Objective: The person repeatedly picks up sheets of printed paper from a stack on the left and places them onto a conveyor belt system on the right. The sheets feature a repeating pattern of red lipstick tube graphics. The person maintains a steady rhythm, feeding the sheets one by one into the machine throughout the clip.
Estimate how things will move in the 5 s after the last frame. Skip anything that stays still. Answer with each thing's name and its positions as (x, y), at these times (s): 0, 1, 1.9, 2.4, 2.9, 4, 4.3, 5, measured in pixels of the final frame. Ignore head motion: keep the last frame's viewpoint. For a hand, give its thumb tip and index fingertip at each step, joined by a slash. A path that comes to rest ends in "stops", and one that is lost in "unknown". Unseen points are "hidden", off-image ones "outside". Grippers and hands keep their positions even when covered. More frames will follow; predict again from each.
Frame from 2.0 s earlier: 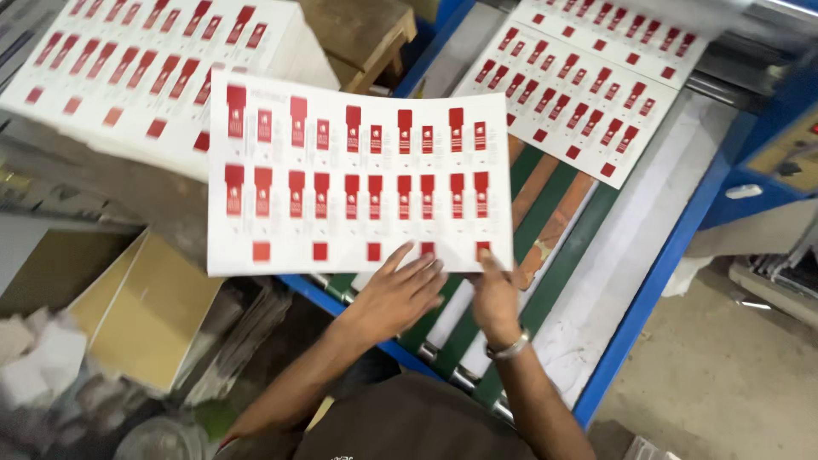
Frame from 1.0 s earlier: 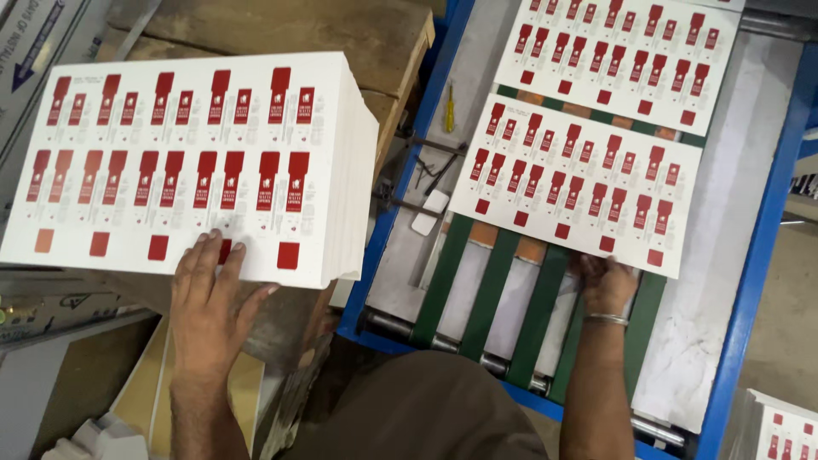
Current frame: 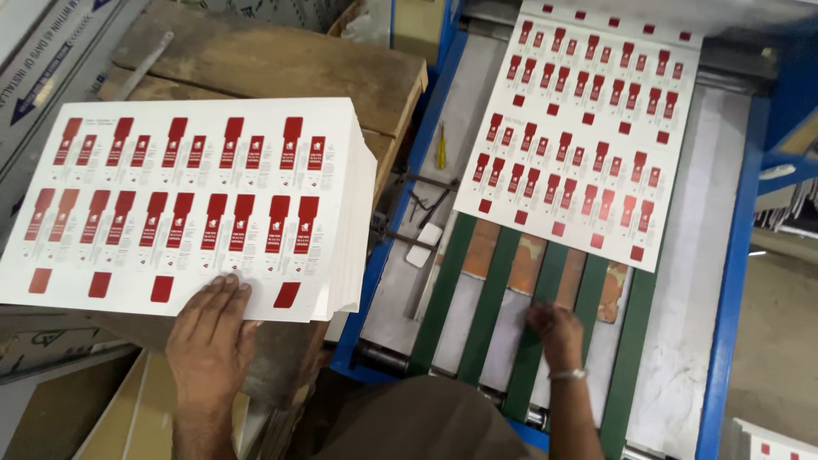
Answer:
white sheet with red printed graphics: (176, 204) (163, 224) (375, 255) (552, 267) (557, 236) (550, 216) stops
white sheet with red printed graphics: hidden hidden (168, 199) (168, 199) (193, 195) (183, 206) (238, 227) (557, 305)
left hand: (256, 312)/(243, 285) (261, 322)/(248, 293) (434, 375)/(429, 335) (291, 303)/(255, 256) (279, 301)/(261, 262) (252, 304)/(254, 271) (339, 314)/(343, 278) (294, 305)/(254, 258)
right hand: (557, 303)/(548, 302) (752, 349)/(669, 221) (508, 286)/(504, 271) (601, 336)/(609, 323) (594, 292)/(611, 283) (535, 292)/(527, 289) (427, 333)/(418, 293) (614, 373)/(617, 367)

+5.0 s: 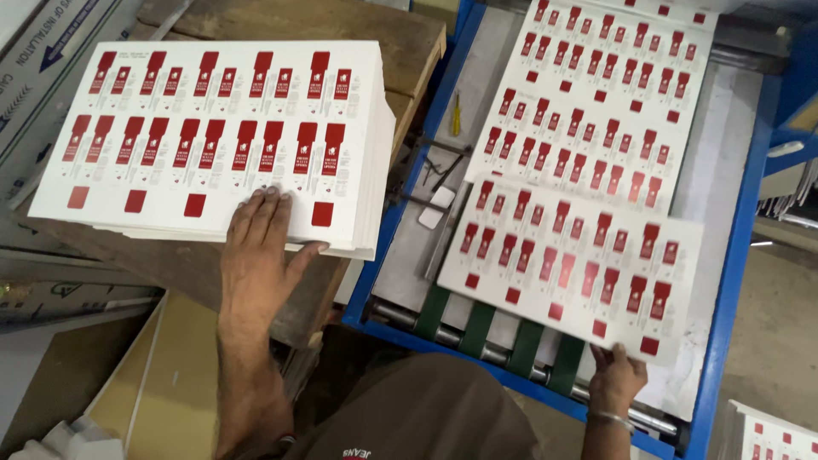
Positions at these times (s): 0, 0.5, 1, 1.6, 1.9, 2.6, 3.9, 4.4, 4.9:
white sheet with red printed graphics: (569, 266) (549, 273) (551, 246) (555, 227) (563, 213) stops
white sheet with red printed graphics: (208, 141) (208, 141) (229, 132) (230, 133) (229, 135) (232, 138) (212, 177) (225, 177) (358, 273)
left hand: (322, 244)/(285, 197) (315, 239)/(299, 199) (311, 237)/(298, 205) (313, 233)/(298, 204) (315, 235)/(296, 206) (307, 237)/(289, 209) (286, 242)/(282, 221) (286, 252)/(291, 226) (454, 336)/(459, 309)
right hand: (620, 339)/(623, 333) (597, 352)/(596, 345) (587, 314)/(590, 303) (580, 299)/(564, 299) (577, 293)/(563, 296) (556, 313)/(549, 311) (560, 381)/(554, 371) (527, 363)/(520, 353) (476, 299)/(475, 276)

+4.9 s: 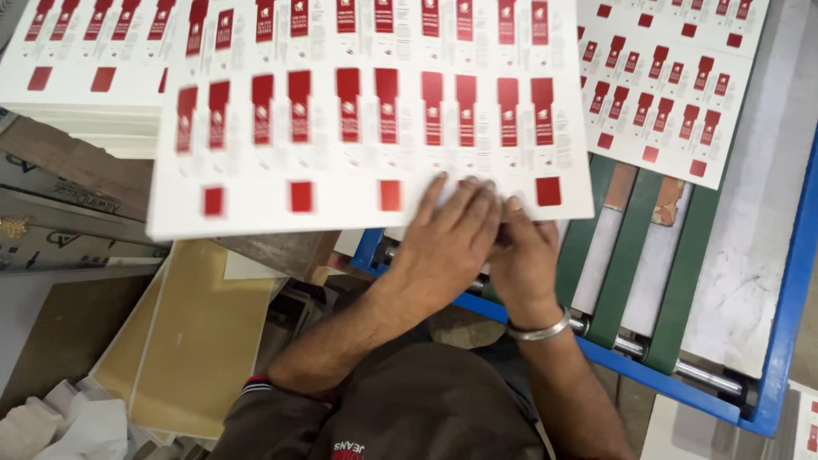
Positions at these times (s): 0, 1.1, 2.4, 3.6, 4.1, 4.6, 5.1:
white sheet with red printed graphics: (371, 100) (572, 147) (607, 70) stops
white sheet with red printed graphics: (115, 26) (115, 26) (115, 26) (310, 75) (601, 139) (602, 228) (588, 220)
white sheet with red printed graphics: hidden hidden hidden (72, 14) (72, 14) (223, 31) (217, 32)
left hand: (487, 239)/(494, 201) (406, 339)/(396, 326) (328, 145)/(280, 72) (414, 194)/(426, 155) (377, 203)/(357, 156) (321, 123)/(290, 74) (317, 106)/(287, 71)
right hand: (512, 202)/(509, 178) (667, 264)/(675, 255) (631, 254)/(624, 253) (486, 226)/(474, 189) (653, 250)/(656, 235) (649, 318)/(646, 315) (641, 301)/(637, 296)

